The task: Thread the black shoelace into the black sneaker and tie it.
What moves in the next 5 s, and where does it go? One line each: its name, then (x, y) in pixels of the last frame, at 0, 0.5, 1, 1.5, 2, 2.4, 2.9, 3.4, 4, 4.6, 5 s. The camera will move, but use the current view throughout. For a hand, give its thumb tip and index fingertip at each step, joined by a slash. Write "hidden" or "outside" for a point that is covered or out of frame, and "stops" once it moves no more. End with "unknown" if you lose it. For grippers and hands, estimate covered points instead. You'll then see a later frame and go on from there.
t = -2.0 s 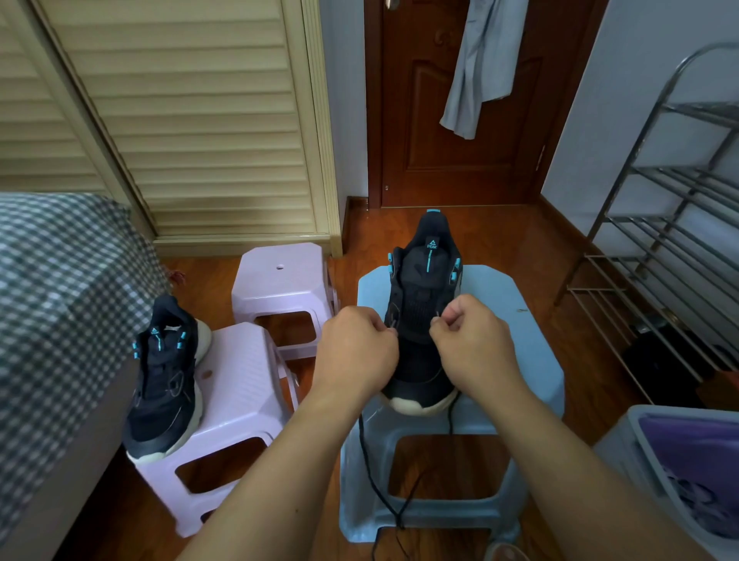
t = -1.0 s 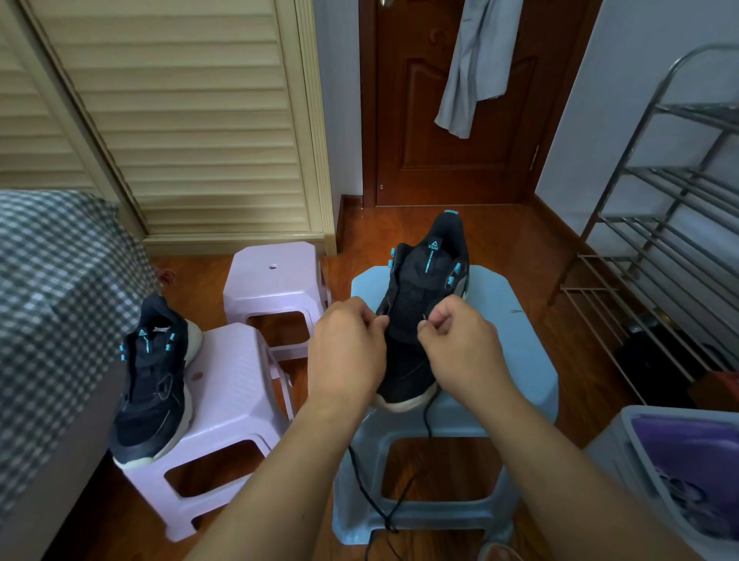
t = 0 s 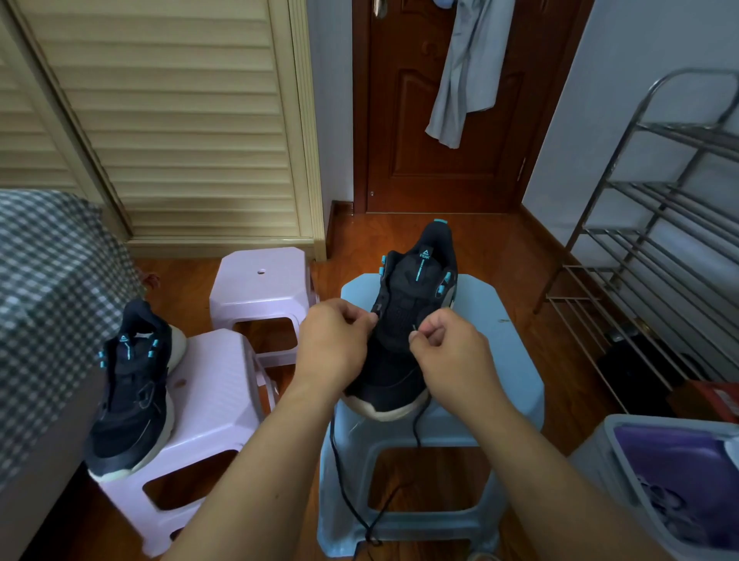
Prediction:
black sneaker with teal accents: (401, 320) (411, 315) (414, 345) (414, 345) (414, 345) (414, 345) (412, 351) (414, 351) (421, 358) (421, 358) (415, 339)
black shoelace: (358, 517) (374, 519) (382, 517) (390, 519) (390, 515) (389, 516) (388, 523) (410, 182) (412, 247) (410, 286) (446, 250)
left hand: (372, 312)/(372, 325) (383, 311)/(379, 317) (383, 319)/(383, 322) (410, 316)/(414, 318) (402, 310)/(414, 309) (423, 348)/(407, 307) (429, 374)/(380, 279) (426, 386)/(398, 309) (421, 194)/(443, 236) (413, 290)/(389, 250) (419, 380)/(395, 297)
right hand: (414, 331)/(419, 338) (422, 323)/(432, 338) (438, 312)/(430, 325) (425, 307)/(412, 311) (415, 311)/(409, 304) (414, 310)/(401, 299) (419, 317)/(406, 314) outside (462, 29)/(444, 58) (399, 285)/(402, 318) (426, 96)/(404, 127)

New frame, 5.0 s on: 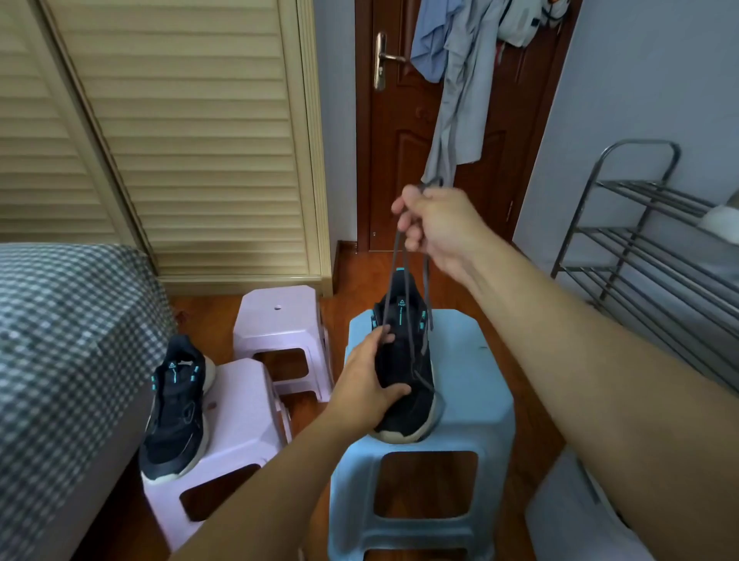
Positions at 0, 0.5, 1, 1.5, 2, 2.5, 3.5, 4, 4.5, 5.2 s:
black sneaker with teal accents: (404, 359) (401, 363) (407, 358) (403, 338) (412, 359) stops
black shoelace: (424, 295) (399, 335) (410, 322) (401, 197) (408, 182) (421, 183) (357, 456) (334, 423) (368, 435) (338, 445)
left hand: (410, 392)/(391, 328) (387, 400)/(379, 419) (405, 378)/(411, 391) (421, 395)/(395, 340) (423, 437)/(386, 338) (432, 243)/(376, 194) (316, 425)/(338, 445) (201, 391)/(222, 396) (372, 397)/(378, 424) (382, 355)/(387, 338)
right hand: (407, 196)/(393, 215) (408, 246)/(396, 262) (410, 227)/(399, 245) (423, 100)/(404, 117) (430, 65)/(410, 85) (438, 66)/(418, 93) (327, 500)/(310, 499) (416, 388)/(394, 376) (370, 367)/(364, 390) (381, 346)/(386, 353)

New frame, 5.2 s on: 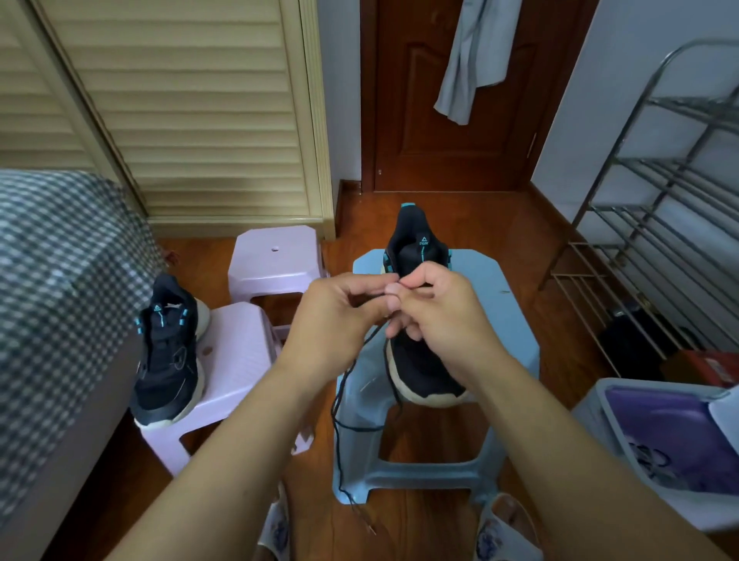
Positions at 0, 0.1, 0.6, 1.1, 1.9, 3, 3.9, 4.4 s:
black sneaker with teal accents: (420, 353) (420, 353) (415, 309) (412, 301) (404, 318) stops
black shoelace: (341, 399) (335, 401) (335, 405) (339, 410) (343, 402) (345, 405) (445, 291) (407, 314)
left hand: (393, 298)/(400, 277) (394, 300)/(402, 286) (382, 292)/(390, 297) (381, 288)/(387, 297) (386, 298)/(397, 285) (399, 287)/(392, 287) (393, 294)/(398, 288) (404, 330)/(396, 282)
right hand: (391, 287)/(397, 295) (397, 281)/(393, 295) (422, 294)/(414, 281) (400, 295)/(396, 281) (410, 289)/(403, 292) (415, 294)/(415, 281) (573, 296)/(566, 287) (426, 290)/(440, 305)

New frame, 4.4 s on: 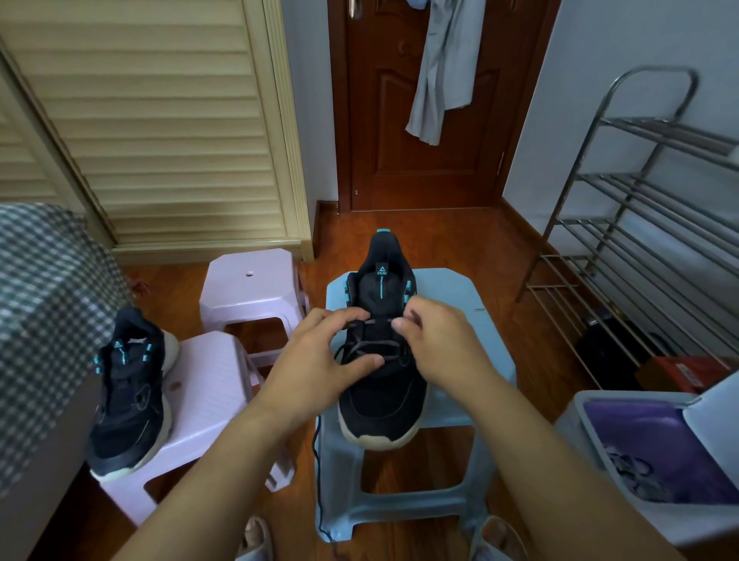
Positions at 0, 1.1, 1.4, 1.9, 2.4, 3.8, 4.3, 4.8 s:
black sneaker with teal accents: (381, 341) (387, 341) (389, 342) (386, 346) (399, 350) (385, 341) stops
black shoelace: (381, 341) (418, 318) (409, 320) (402, 335) (409, 331) (336, 340) (363, 318) (340, 314)
left hand: (378, 358)/(368, 308) (379, 359)/(378, 309) (383, 360)/(390, 340) (380, 360)/(387, 330) (383, 317)/(403, 304) (297, 292)/(291, 290) (301, 280)/(298, 294) (209, 322)/(211, 334)
right hand: (400, 314)/(414, 330) (472, 300)/(473, 308) (451, 298)/(438, 307) (418, 331)/(415, 343) (421, 313)/(419, 328) (429, 332)/(393, 291) (434, 316)/(402, 287) (428, 324)/(395, 294)

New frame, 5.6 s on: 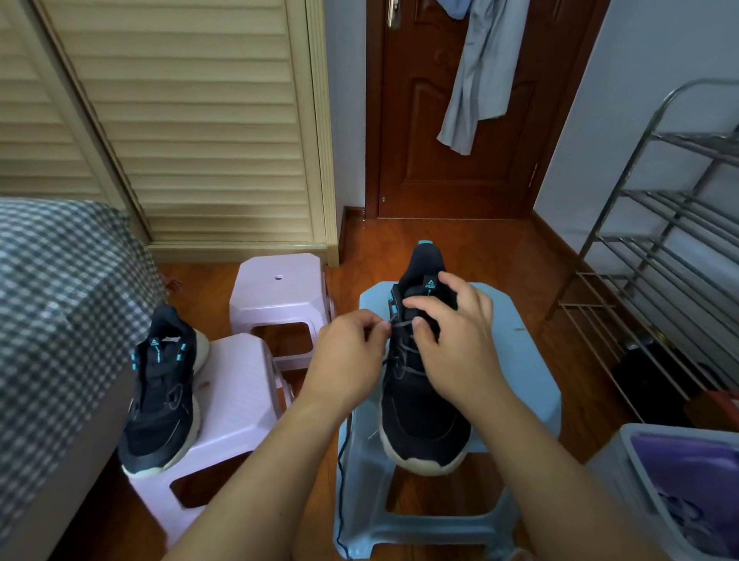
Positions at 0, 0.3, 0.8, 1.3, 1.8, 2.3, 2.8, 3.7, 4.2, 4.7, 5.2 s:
black sneaker with teal accents: (416, 361) (412, 362) (418, 360) (428, 356) (420, 363) (421, 362) (426, 369) (421, 378) (419, 378) (420, 378) (407, 385)
black shoelace: (398, 330) (401, 337) (401, 332) (363, 354) (362, 378) (377, 372) (397, 427) (376, 416) (405, 368) (409, 364) (372, 449)
left hand: (382, 318)/(387, 336) (379, 317)/(386, 338) (369, 315)/(376, 331) (236, 291)/(232, 292) (310, 320)/(325, 327) (363, 313)/(375, 327) (366, 324)/(377, 341) (388, 341)/(399, 356) (384, 337)/(403, 341) (400, 330)/(392, 334) (396, 332)/(394, 327)
right hand: (421, 317)/(406, 299) (417, 316)/(405, 298) (425, 314)/(411, 288) (458, 304)/(460, 276) (431, 317)/(429, 282) (422, 327)/(416, 317) (419, 342)/(418, 345) (405, 333)/(417, 336) (405, 334)/(414, 338) (418, 325)/(413, 334) (394, 305)/(395, 314)

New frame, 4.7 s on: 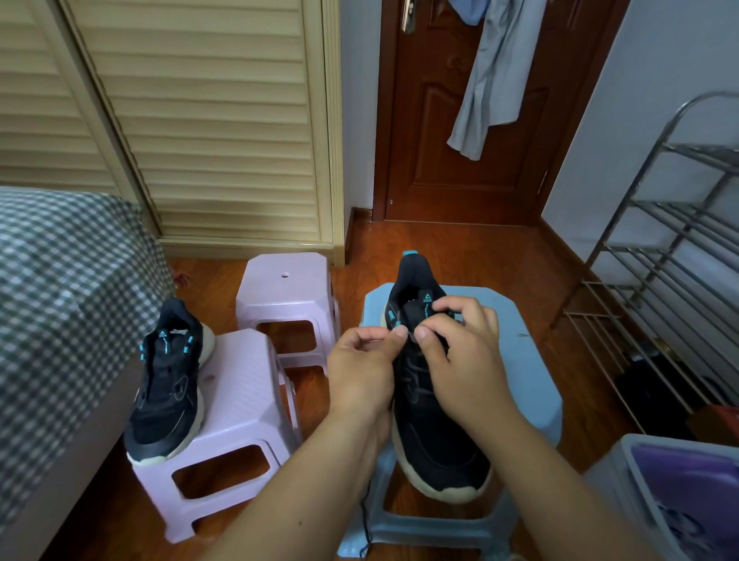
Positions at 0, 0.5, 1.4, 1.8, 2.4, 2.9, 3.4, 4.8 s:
black sneaker with teal accents: (424, 379) (410, 385) (432, 377) (433, 376) (429, 381) (415, 378) (436, 391) (429, 388)
black shoelace: (413, 364) (374, 447) (415, 332) (440, 307) (415, 321) (447, 326) (497, 353) (452, 377)
left hand: (405, 330)/(397, 335) (401, 333)/(399, 328) (416, 342)/(415, 301) (421, 346)/(420, 306) (427, 365)/(417, 303) (406, 354)/(403, 294) (454, 359)/(453, 365) (451, 352)/(442, 299)
right hand: (423, 326)/(418, 335) (400, 306)/(401, 315) (427, 320)/(426, 320) (538, 309)/(534, 306) (430, 313)/(432, 316) (494, 346)/(488, 337) (597, 313)/(586, 355) (458, 327)/(451, 339)

